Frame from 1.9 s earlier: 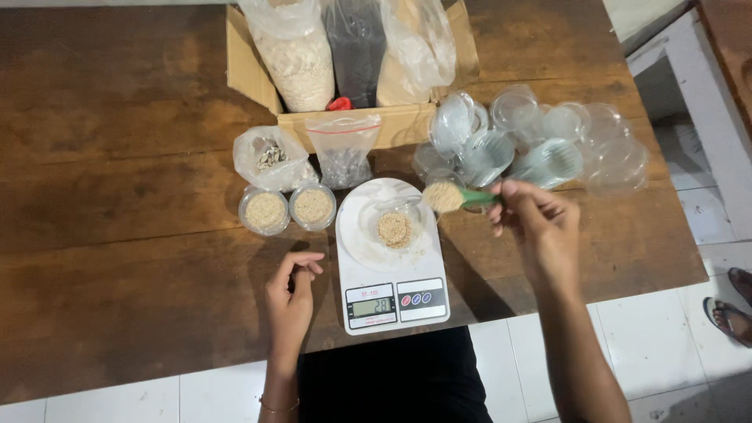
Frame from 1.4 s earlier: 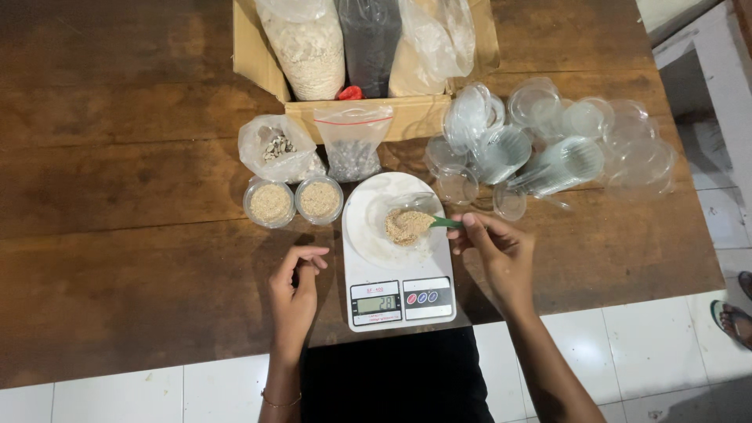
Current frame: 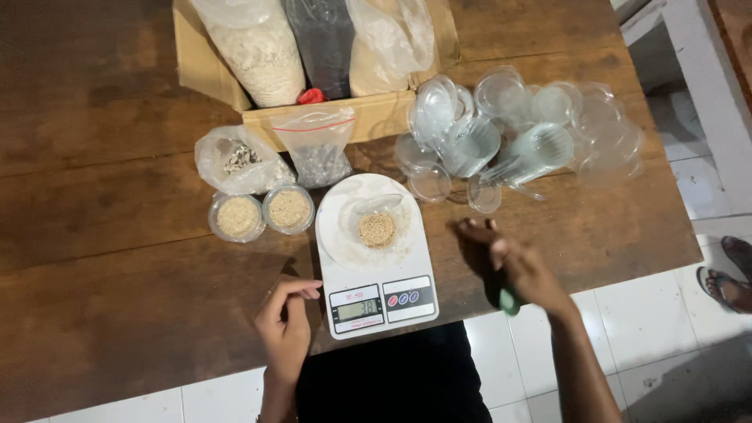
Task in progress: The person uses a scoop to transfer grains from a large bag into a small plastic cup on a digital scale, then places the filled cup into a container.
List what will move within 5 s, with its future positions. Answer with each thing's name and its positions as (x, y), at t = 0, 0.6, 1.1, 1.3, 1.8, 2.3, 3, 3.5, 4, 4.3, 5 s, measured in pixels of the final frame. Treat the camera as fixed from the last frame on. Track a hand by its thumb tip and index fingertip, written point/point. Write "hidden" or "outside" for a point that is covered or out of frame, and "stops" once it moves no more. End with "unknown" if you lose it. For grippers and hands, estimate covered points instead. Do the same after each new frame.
green plastic spoon: (509, 300) (486, 301) (546, 330) (514, 306) (440, 9) (426, 15) (412, 21) (434, 6) (477, 73) (468, 174) (406, 219)
left hand: (294, 292)/(319, 286) (273, 291)/(298, 281) (264, 280)/(282, 264) (268, 275)/(287, 260) (270, 277)/(288, 265) (271, 276)/(288, 264) (269, 278)/(287, 262) (274, 278)/(290, 264) (274, 278)/(292, 262) (273, 276)/(291, 260) (274, 271)/(291, 257)
right hand: (505, 246)/(499, 268) (456, 257)/(431, 232) (492, 277)/(503, 301) (480, 271)/(468, 298) outside (411, 36)/(421, 58) outside/(415, 13) outside (527, 50)/(508, 70) (511, 154)/(495, 165) (435, 209)/(422, 213)

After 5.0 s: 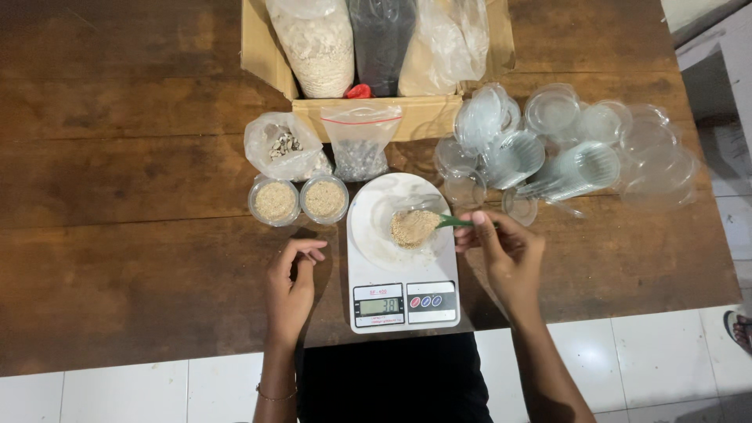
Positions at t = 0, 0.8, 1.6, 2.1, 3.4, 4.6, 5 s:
green plastic spoon: (444, 221) (431, 221) (443, 224) (436, 226) (434, 227) (442, 231) (501, 209)
right hand: (476, 214)/(461, 216) (463, 222)/(452, 223) (485, 230)/(467, 233) (474, 231)/(460, 233) (466, 235)/(454, 235) (481, 225)/(464, 230) (559, 203)/(540, 209)

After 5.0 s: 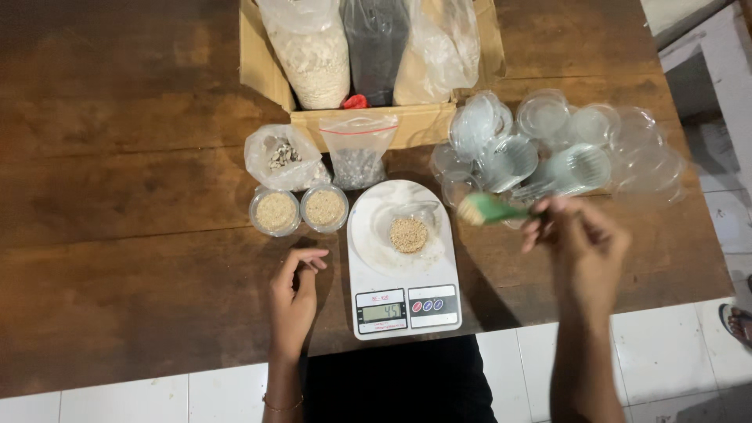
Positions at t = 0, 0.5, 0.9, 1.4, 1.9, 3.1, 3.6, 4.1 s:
green plastic spoon: (498, 211) (460, 40) (408, 63) (408, 63) (408, 63) hidden hidden hidden
small clear plastic cup of grains: (409, 233) (409, 233) (409, 233) (396, 236) (402, 262) (402, 286) (402, 291) (408, 290)
left hand: (308, 270)/(327, 256) (304, 271)/(323, 257) (317, 277)/(330, 257) (323, 282)/(343, 271) (362, 280)/(364, 235) (394, 279)/(401, 253) (395, 283)/(400, 257) (403, 286)/(403, 257)
right hand: (554, 204)/(536, 210) (477, 25)/(470, 41) (428, 264)/(450, 220) (388, 262)/(419, 224) (393, 288)/(447, 217) (411, 277)/(398, 249) (412, 282)/(396, 254) (412, 277)/(397, 257)

